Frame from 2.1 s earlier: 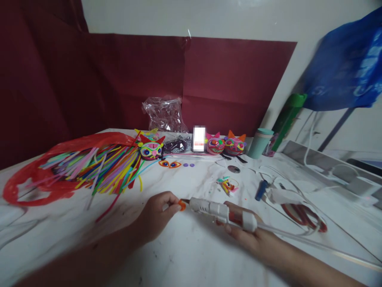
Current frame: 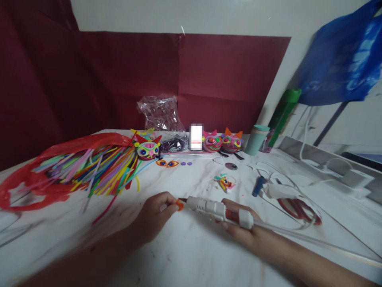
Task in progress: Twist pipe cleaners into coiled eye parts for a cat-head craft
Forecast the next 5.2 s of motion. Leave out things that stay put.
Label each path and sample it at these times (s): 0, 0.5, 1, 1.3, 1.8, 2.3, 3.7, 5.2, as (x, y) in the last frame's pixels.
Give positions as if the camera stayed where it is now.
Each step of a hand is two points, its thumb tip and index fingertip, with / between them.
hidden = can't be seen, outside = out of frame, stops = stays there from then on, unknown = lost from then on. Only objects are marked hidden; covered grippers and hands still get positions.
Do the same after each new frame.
white hot glue gun: (217, 210) (214, 201) (278, 175) stops
orange pipe cleaner coil: (180, 205) (176, 203) (178, 205) (180, 209) (179, 212) (180, 213) (181, 217) (186, 214)
left hand: (176, 205)/(176, 211) (178, 203)/(174, 209) (180, 204)/(175, 212) (178, 207)/(175, 215) (176, 212)/(175, 219) (176, 211)/(175, 218) (173, 218)/(176, 222) (182, 216)/(181, 219)
right hand: (222, 223)/(222, 228) (224, 208)/(218, 204) (284, 175)/(286, 173) (273, 173)/(269, 171) (188, 211)/(178, 212) (188, 212)/(181, 216) (183, 218)/(183, 215) (187, 212)/(186, 214)

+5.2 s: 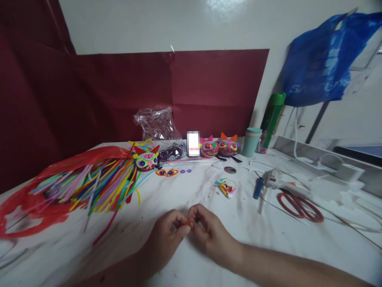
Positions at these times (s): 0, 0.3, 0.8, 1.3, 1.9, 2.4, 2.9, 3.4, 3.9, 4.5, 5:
left hand: (186, 226)/(186, 230) (185, 229)/(185, 236) (183, 222)/(180, 227) (188, 225)/(184, 230) (185, 223)/(181, 230) (182, 215)/(182, 224) (180, 224)/(186, 225) (182, 225)/(185, 219) (184, 227)/(184, 232) (182, 231)/(183, 236) (183, 228)/(183, 233)
right hand: (191, 222)/(190, 224) (191, 228)/(189, 231) (189, 222)/(187, 216) (192, 225)/(188, 224) (188, 222)/(187, 220) (189, 217)/(191, 215) (196, 224)/(191, 213) (196, 223)/(192, 218) (192, 226)/(189, 226) (188, 229)/(188, 232) (191, 229)/(191, 229)

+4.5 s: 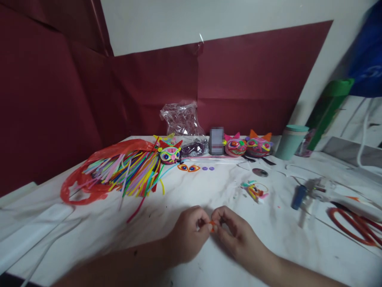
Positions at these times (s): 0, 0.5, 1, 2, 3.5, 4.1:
orange pipe cleaner coil: (213, 225) (213, 221) (212, 221) (213, 220) (209, 167) (207, 166)
right hand: (214, 225)/(215, 228) (218, 225)/(218, 225) (219, 225)/(217, 225) (218, 223)/(217, 222) (206, 166)/(207, 163) (212, 157)/(213, 154)

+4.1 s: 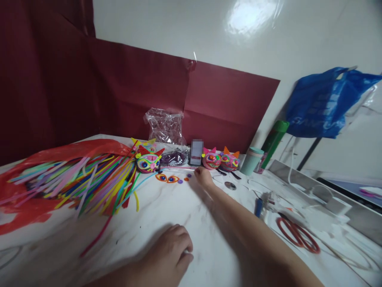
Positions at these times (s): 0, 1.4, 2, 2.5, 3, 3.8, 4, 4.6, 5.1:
light blue pipe cleaner: hidden hidden (134, 187) (132, 180) (157, 183) (216, 191) (216, 191) (215, 200) (192, 211)
left hand: (187, 256)/(192, 259) (189, 253)/(192, 261) (122, 188)/(120, 194) (120, 185)/(118, 190) unknown
right hand: (193, 170)/(194, 167) (219, 206)/(217, 209) (217, 209)/(217, 213) (218, 208)/(218, 213) (222, 208)/(218, 213) (220, 186)/(207, 193) (219, 184)/(206, 191) (209, 198)/(204, 210) (219, 184)/(212, 186)

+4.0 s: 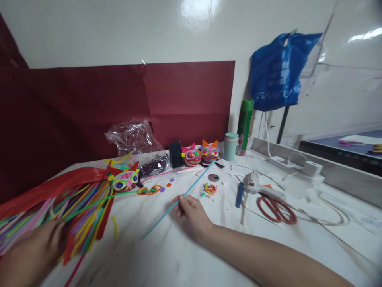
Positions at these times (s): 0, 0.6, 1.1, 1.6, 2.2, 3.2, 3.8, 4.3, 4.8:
light blue pipe cleaner: (180, 200) (178, 211) (156, 230) (165, 202) (150, 239) (156, 238) (171, 201) (167, 196) (153, 213)
right hand: (180, 193)/(174, 202) (168, 213)/(169, 226) (180, 193)/(177, 196) (196, 175)/(195, 178) (171, 207)/(169, 209) (171, 211)/(172, 216) (198, 172)/(200, 175) (202, 165)/(205, 167) (182, 188)/(184, 192)

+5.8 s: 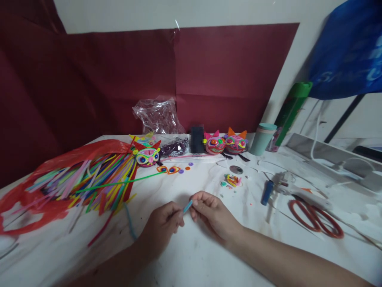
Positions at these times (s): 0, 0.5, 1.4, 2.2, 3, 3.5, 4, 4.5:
left hand: (181, 214)/(183, 221) (181, 214)/(182, 223) (185, 222)/(184, 228) (183, 215)/(181, 220) (187, 215)/(180, 224) (185, 220)/(179, 228) (182, 226)/(180, 230) (186, 218)/(186, 225)
right hand: (193, 199)/(192, 204) (189, 206)/(186, 207) (187, 212)/(188, 216) (187, 209)/(187, 211) (185, 214)/(187, 218) (188, 219)/(190, 226) (191, 223)/(188, 231) (186, 215)/(187, 217)

